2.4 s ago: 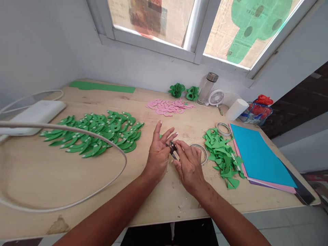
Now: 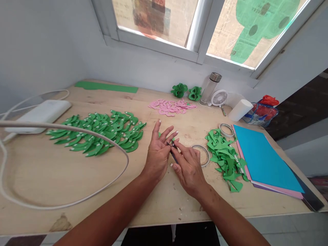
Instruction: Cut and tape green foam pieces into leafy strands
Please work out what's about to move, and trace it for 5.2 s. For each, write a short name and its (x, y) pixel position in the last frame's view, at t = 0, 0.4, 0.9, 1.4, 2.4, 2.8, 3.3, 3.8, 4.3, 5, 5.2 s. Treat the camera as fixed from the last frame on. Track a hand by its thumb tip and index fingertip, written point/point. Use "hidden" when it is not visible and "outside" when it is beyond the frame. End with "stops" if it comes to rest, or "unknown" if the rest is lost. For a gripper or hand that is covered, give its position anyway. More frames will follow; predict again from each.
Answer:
left hand: (176, 144)/(159, 121) (177, 144)/(161, 121) (176, 148)/(163, 121) (176, 147)/(162, 122) (176, 147)/(162, 121) (176, 148)/(163, 121) stops

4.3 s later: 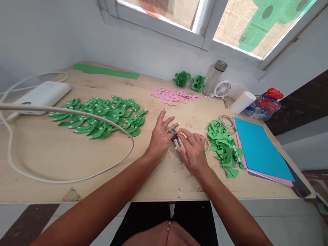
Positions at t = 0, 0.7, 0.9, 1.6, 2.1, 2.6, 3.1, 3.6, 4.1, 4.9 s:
blue thread snips: (176, 143) (175, 143) (176, 142) (179, 153) (180, 153) (179, 152) (180, 153) (181, 153) (183, 153) (181, 151)
left hand: (178, 135)/(165, 110) (177, 138)/(167, 110) (178, 137)/(168, 109) (181, 138)/(173, 111) (181, 138)/(174, 112) (178, 138)/(174, 111) (180, 140)/(176, 112) (182, 141)/(179, 112) (186, 142)/(181, 113) (184, 139)/(176, 113)
right hand: (177, 146)/(176, 134) (174, 147)/(174, 137) (176, 147)/(173, 137) (185, 141)/(175, 139) (188, 138)/(178, 137) (181, 144)/(174, 139) (179, 141)/(180, 140) (181, 139)/(183, 141) (185, 137)/(186, 143) (195, 133)/(194, 138)

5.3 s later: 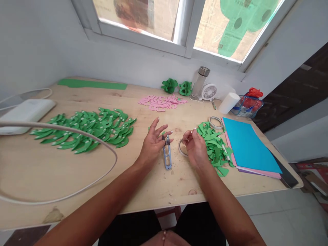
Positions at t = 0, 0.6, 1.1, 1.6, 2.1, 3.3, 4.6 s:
blue thread snips: (167, 153) (187, 147) (188, 151) (178, 140) stops
left hand: (169, 142)/(158, 119) (186, 136)/(174, 117) (187, 137)/(183, 114) (159, 138)/(162, 132) (147, 132)/(149, 121) (152, 135)/(156, 114) (150, 134)/(145, 117)
right hand: (194, 129)/(188, 135) (208, 127)/(199, 132) (206, 128)/(195, 133) (193, 131)/(184, 137) (186, 135)/(177, 140) (178, 139)/(170, 146) (163, 119)/(155, 122)

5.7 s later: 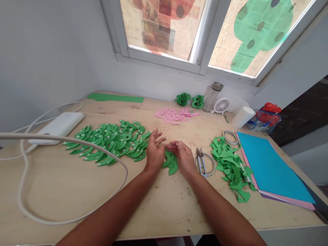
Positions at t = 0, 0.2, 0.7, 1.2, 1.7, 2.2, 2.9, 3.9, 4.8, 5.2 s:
curved green foam leaf: (172, 149) (171, 145) (170, 145) (168, 144) (170, 144) (173, 143) (173, 142) (173, 143) (173, 146) (174, 146)
left hand: (165, 147)/(159, 130) (164, 143)/(156, 127) (169, 142)/(158, 127) (166, 140)/(155, 124) (168, 141)/(157, 125) (167, 139)/(158, 126) (167, 139)/(157, 127) (168, 139)/(158, 127) (169, 142)/(161, 126) (167, 144)/(165, 126)
right hand: (179, 141)/(171, 144) (183, 140)/(174, 141) (183, 141)/(172, 143) (185, 142)/(174, 142) (184, 142)/(172, 144) (186, 141)/(175, 143) (185, 142)/(175, 143) (184, 142)/(174, 145) stops

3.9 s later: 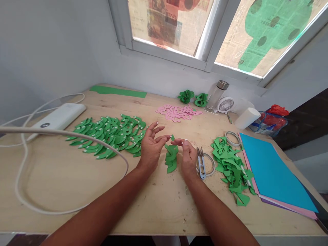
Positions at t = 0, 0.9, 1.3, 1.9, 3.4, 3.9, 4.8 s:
left hand: (169, 137)/(159, 123) (170, 139)/(162, 123) (167, 141)/(166, 123) (162, 140)/(161, 122) (169, 142)/(164, 122) (171, 143)/(164, 122) (169, 144)/(168, 122)

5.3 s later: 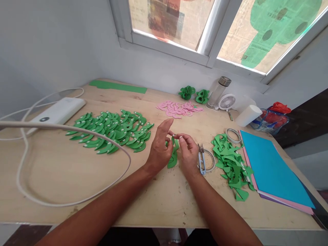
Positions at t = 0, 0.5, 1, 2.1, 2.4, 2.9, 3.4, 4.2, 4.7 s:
left hand: (171, 141)/(174, 120) (171, 141)/(176, 122) (171, 140)/(173, 120) (168, 140)/(174, 119) (169, 141)/(171, 118) (173, 140)/(167, 117) (173, 137)/(164, 118) (172, 136)/(162, 117) (174, 135)/(165, 121)

